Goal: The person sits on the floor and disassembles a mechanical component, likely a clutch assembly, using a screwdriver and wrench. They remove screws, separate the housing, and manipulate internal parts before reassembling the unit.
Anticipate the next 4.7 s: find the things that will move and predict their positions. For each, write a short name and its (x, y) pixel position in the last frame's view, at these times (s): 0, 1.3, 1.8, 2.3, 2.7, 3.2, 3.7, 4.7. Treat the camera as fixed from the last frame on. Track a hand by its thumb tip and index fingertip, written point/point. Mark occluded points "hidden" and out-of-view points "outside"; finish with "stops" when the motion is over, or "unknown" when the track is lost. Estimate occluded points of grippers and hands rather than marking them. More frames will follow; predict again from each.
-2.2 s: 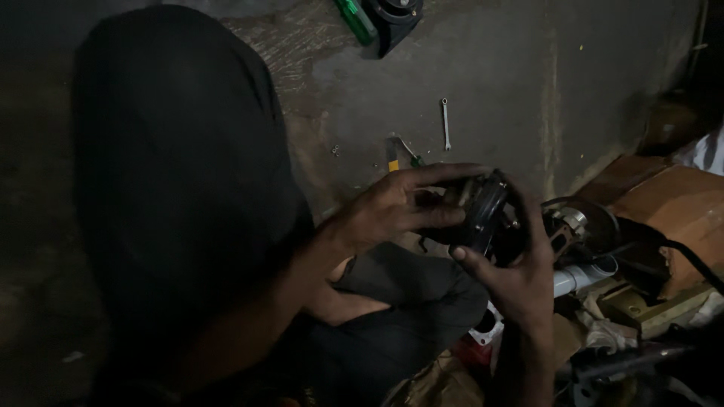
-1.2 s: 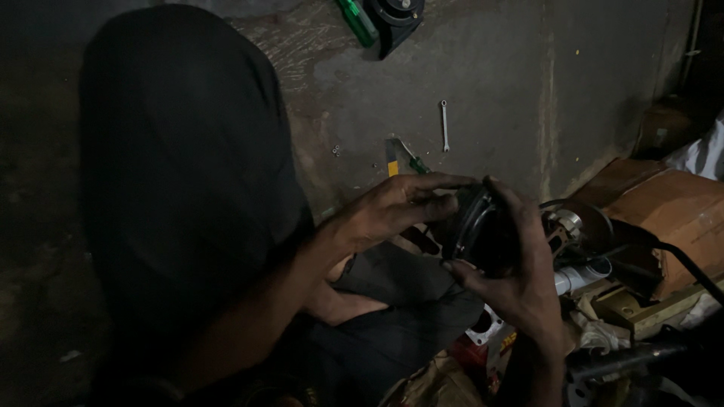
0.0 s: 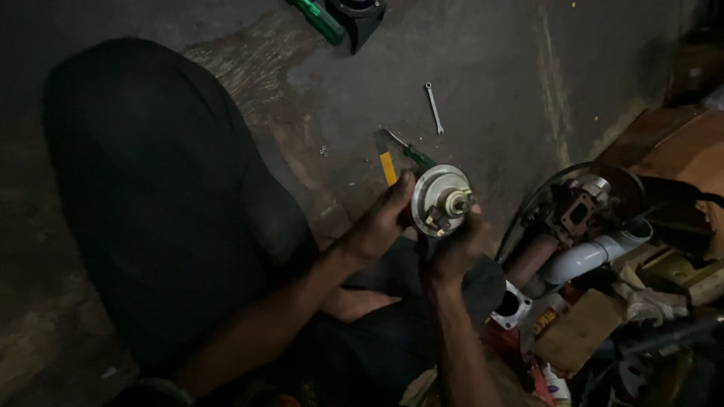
round silver metal horn cover: (442, 201) (477, 199) (464, 257) (436, 282) stops
left hand: (404, 172)/(441, 184) (398, 153)/(441, 155) (388, 150)/(431, 153) (392, 154)/(431, 157) (395, 156)/(438, 168) (397, 159)/(442, 170) (397, 160)/(443, 164) (390, 157)/(435, 168)
right hand: (478, 207)/(452, 194) (452, 224)/(507, 178) (449, 265)/(494, 259) (461, 270)/(483, 258) (444, 202)/(457, 184) (441, 200)/(455, 189) (449, 198)/(448, 168) (486, 218)/(487, 184)

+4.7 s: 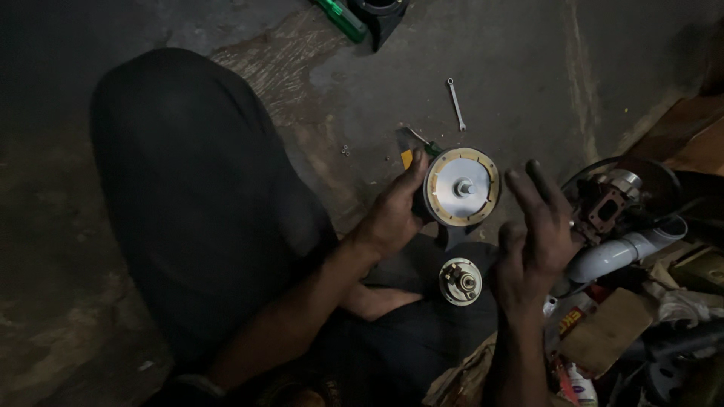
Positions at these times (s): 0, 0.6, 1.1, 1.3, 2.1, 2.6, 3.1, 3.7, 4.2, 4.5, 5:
black horn housing with diaphragm: (460, 189) (462, 190) (462, 188) (462, 187) (437, 187) (440, 190) (444, 198) (449, 213) (436, 195) stops
left hand: (414, 155)/(458, 165) (413, 158)/(462, 166) (412, 154)/(463, 161) (438, 172)/(465, 147) (428, 174)/(437, 151) (431, 182)/(447, 157) (436, 190)/(457, 157) (446, 204)/(447, 172) (429, 190)/(425, 156) (426, 186)/(418, 143) (424, 167)/(415, 126)
right hand: (512, 216)/(513, 181) (449, 250)/(449, 212) (451, 257)/(452, 216) (469, 255)/(470, 217) (462, 225)/(479, 195) (457, 230)/(479, 196) (462, 227)/(480, 198) (502, 231)/(507, 210) (436, 289)/(459, 256) (433, 297)/(454, 260) (436, 280)/(471, 291)

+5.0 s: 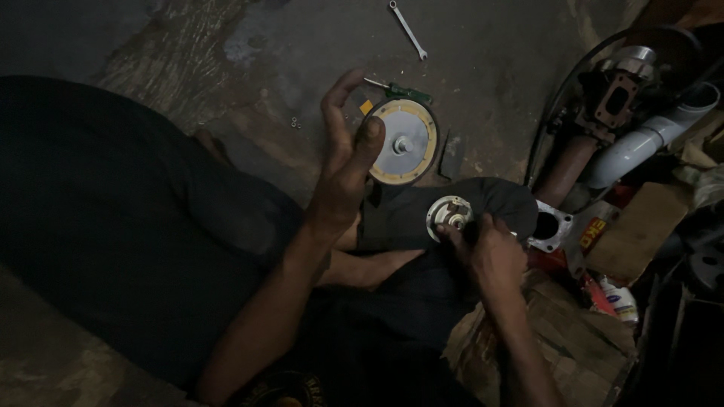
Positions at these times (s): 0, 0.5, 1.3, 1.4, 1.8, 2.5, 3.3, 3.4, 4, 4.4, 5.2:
black horn housing with diaphragm: (400, 144) (402, 147) (402, 116) (403, 113) (392, 167) (401, 172) (405, 154) (405, 161) (402, 179) (383, 202) (375, 186)
round silver metal horn cover: (450, 219) (445, 219) (399, 143) (399, 138) (401, 143) (402, 143) (402, 147) (410, 153) (432, 164) (400, 160) (379, 144)
small green-handled screwdriver: (398, 90) (398, 90) (398, 90) (398, 90) (398, 90) (398, 90) (398, 90) (398, 90) (398, 90) (398, 90) (439, 108)
left hand: (371, 125)/(359, 77) (342, 110)/(373, 79) (371, 118)/(399, 87) (372, 120)/(401, 87) (372, 121)/(404, 87) (381, 127)/(410, 90) (404, 159)/(414, 107) (399, 162)/(416, 115) (399, 158)/(416, 126) (381, 137)/(396, 134) (356, 119)/(372, 121)
right hand: (441, 230)/(481, 230) (437, 232)/(453, 197) (395, 176)/(425, 112) (401, 173)/(432, 106) (403, 179)/(429, 111) (406, 169)/(444, 114) (434, 185)/(475, 131) (430, 190)/(459, 143) (425, 184)/(425, 156) (414, 163)/(410, 145) (441, 103)/(448, 86)

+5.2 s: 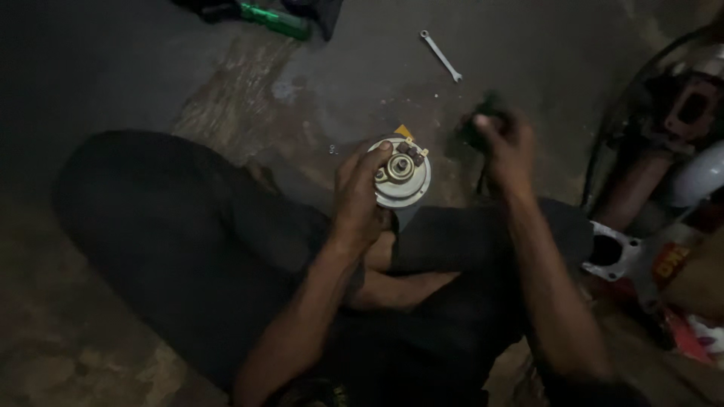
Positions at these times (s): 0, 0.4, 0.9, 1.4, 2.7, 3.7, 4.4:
black horn housing with diaphragm: (404, 211) (407, 213) (398, 213) (415, 201) (410, 223) (433, 236) (432, 206)
round silver metal horn cover: (399, 173) (405, 172) (396, 176) (411, 160) (424, 186) (432, 201) (420, 176)
small green-handled screwdriver: (475, 130) (580, 186) (459, 177) (521, 201) (609, 218) (507, 152) (529, 177)
left hand: (384, 147)/(401, 147) (388, 147)/(405, 148) (401, 149)/(411, 148) (358, 132)/(405, 128) (370, 145)/(418, 155) (406, 159)/(415, 160) (436, 206)/(445, 161)
right hand: (477, 125)/(485, 107) (569, 205)/(627, 161) (470, 190)/(499, 167) (492, 201)/(518, 158) (482, 189)/(504, 166) (521, 155)/(511, 137) (534, 187)/(541, 167)

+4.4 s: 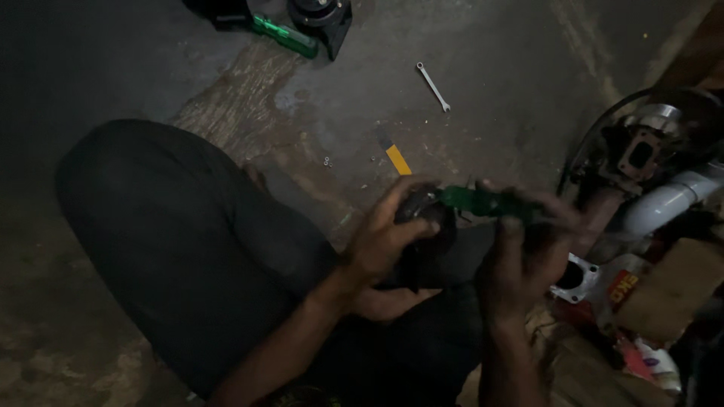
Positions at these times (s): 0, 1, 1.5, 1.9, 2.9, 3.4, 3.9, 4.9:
black horn housing with diaphragm: (425, 228) (423, 234) (411, 208) (414, 207) (401, 204) (396, 195) (384, 193) (393, 192)
small green-handled screwdriver: (518, 209) (474, 214) (597, 249) (605, 234) (594, 256) (539, 240) (551, 272) (529, 287)
left hand: (431, 229)/(439, 188) (422, 223)/(434, 189) (409, 216)/(398, 166) (413, 212)/(400, 154) (401, 207)/(410, 164) (387, 186)/(395, 150) (373, 183)/(378, 150) (352, 163)/(383, 146)
right hand: (520, 218)/(525, 201) (474, 228)/(486, 212) (504, 238)/(517, 216) (497, 236)/(510, 216) (520, 228)/(535, 212) (520, 251)/(528, 238) (464, 245)/(468, 225) (509, 262)/(540, 240)

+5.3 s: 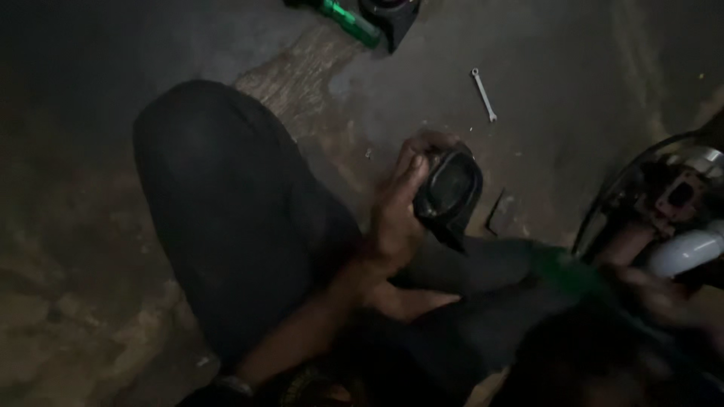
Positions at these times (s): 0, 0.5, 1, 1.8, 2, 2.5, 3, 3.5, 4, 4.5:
black horn housing with diaphragm: (449, 191) (439, 184) (439, 192) (438, 194) (435, 196) (422, 190) (418, 182) (420, 182) (423, 186) (425, 190)
small green-handled screwdriver: (594, 292) (497, 254) (496, 267) (475, 256) (471, 259) (456, 253) (472, 230) (507, 220) (480, 227) (477, 224)
left hand: (415, 159)/(445, 149) (453, 191)/(452, 143) (417, 160)/(450, 145) (416, 162)/(452, 150) (414, 164)/(448, 152) (399, 167)/(430, 151) (385, 152)/(418, 134) (387, 150)/(419, 132) (385, 151)/(420, 131) (391, 152)/(425, 139)
right hand: (488, 248)/(508, 227) (514, 274)/(513, 225) (510, 298)/(513, 266) (491, 276)/(503, 256) (488, 288)/(488, 264) (475, 262)/(467, 253) (492, 238)/(492, 220) (530, 247)/(581, 214) (505, 244)/(540, 219) (503, 251)/(527, 212)

